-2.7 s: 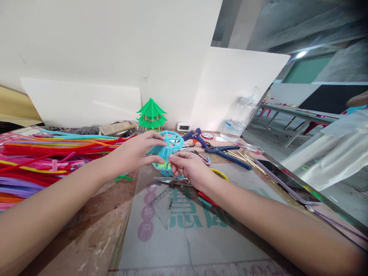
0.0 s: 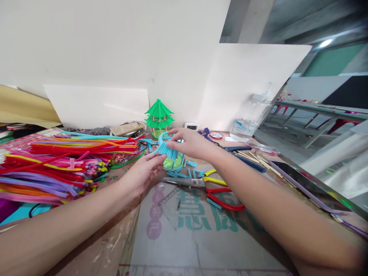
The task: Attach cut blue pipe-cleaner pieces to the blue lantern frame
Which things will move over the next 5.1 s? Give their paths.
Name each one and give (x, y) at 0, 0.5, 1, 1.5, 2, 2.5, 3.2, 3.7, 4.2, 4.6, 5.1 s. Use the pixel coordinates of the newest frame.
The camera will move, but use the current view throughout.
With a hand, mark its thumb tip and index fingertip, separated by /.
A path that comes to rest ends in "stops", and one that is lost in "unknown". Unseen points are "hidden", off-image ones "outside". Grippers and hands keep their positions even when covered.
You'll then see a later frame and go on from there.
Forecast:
left hand: (168, 155)/(166, 158) (167, 155)/(167, 159) (170, 160)/(167, 165) (166, 134)/(165, 134) (171, 146)/(172, 140) (169, 145)/(171, 143) (173, 147)/(174, 145) (173, 148)/(174, 145) (172, 148)/(174, 145) (174, 150)/(175, 146) (175, 151)/(175, 146)
right hand: (167, 144)/(170, 150) (168, 143)/(169, 149) (166, 141)/(169, 146) (179, 130)/(176, 132) (185, 144)/(177, 141) (181, 152)/(177, 145) (179, 152)/(178, 149) (178, 151)/(177, 149) (177, 165)/(175, 148) stops

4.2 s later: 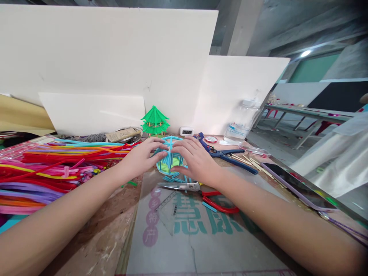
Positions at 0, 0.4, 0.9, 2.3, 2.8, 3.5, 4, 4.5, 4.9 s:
left hand: (168, 153)/(170, 150) (170, 155)/(170, 151) (171, 156)/(170, 151) (171, 156)/(170, 152) (171, 156)/(168, 153) (172, 157)/(170, 153) (170, 156)/(169, 153) (167, 151)/(170, 146) (163, 146)/(156, 152)
right hand: (172, 170)/(170, 152) (172, 166)/(171, 154) (172, 168)/(171, 153) (170, 168)/(171, 155) (176, 159)/(174, 154) (176, 157)/(173, 156) (172, 166)/(172, 153) (191, 138)/(193, 142) (213, 131)/(224, 134)

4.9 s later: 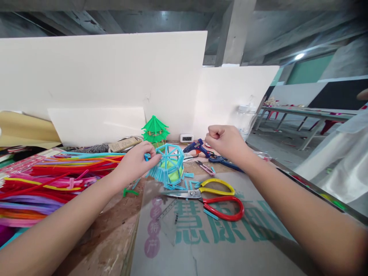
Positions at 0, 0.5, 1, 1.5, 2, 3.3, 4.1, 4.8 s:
left hand: (162, 155)/(156, 160) (166, 161)/(165, 156) (170, 173)/(171, 155) (164, 169)/(168, 154) (172, 177)/(171, 158) (171, 178)/(170, 158) (129, 138)/(133, 144) (129, 135)/(133, 136)
right hand: (209, 139)/(219, 141) (187, 155)/(183, 151) (183, 165)/(178, 148) (181, 162)/(179, 155) (175, 172)/(174, 159) (177, 163)/(178, 151) (201, 141)/(215, 149) (196, 143)/(204, 154)

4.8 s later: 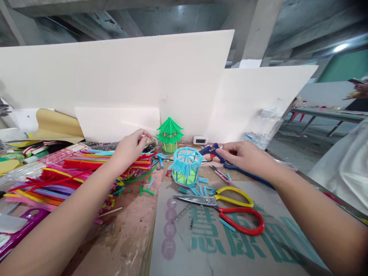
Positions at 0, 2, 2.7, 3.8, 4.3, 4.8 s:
long translucent glue stick: hidden hidden hidden (213, 96) (229, 110) (284, 103)
left hand: (148, 138)/(151, 138) (170, 144)/(172, 137) (165, 140)/(172, 137) (129, 93)/(152, 105) (177, 135)/(174, 138) (217, 131)/(210, 137)
right hand: (215, 151)/(222, 162) (185, 140)/(185, 138) (201, 138)/(199, 138) (269, 115)/(260, 115) (289, 108)/(281, 108) (223, 117)/(216, 130)

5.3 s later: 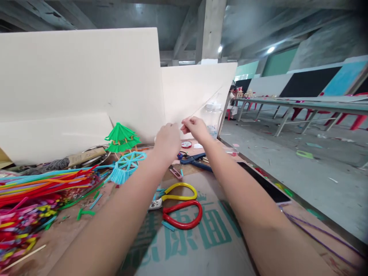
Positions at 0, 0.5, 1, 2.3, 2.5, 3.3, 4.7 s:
long translucent glue stick: (204, 105) (208, 114) (206, 114) (206, 126) (205, 128) (218, 134) (207, 192)
dark blue hot glue gun: (182, 155) (175, 150) (175, 150) (180, 157) (181, 158) (156, 122) (165, 175)
left hand: (175, 133)/(177, 127) (171, 144)/(170, 138) (169, 144)/(170, 141) (193, 143)/(193, 139) (166, 147)/(168, 149) (125, 186)/(113, 159) unknown
right hand: (183, 119)/(183, 122) (184, 130)/(183, 132) (181, 131)/(181, 133) unknown

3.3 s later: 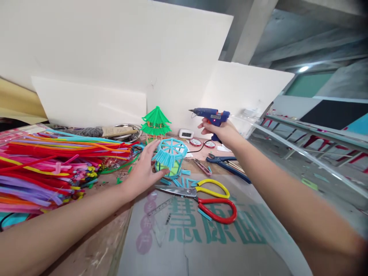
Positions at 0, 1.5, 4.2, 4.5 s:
long translucent glue stick: (287, 143) (285, 196) (286, 200) (286, 200)
dark blue hot glue gun: (211, 116) (211, 172) stops
right hand: (204, 125)/(203, 123) (201, 178)/(203, 178) (203, 175)/(207, 181) (202, 177)/(208, 180)

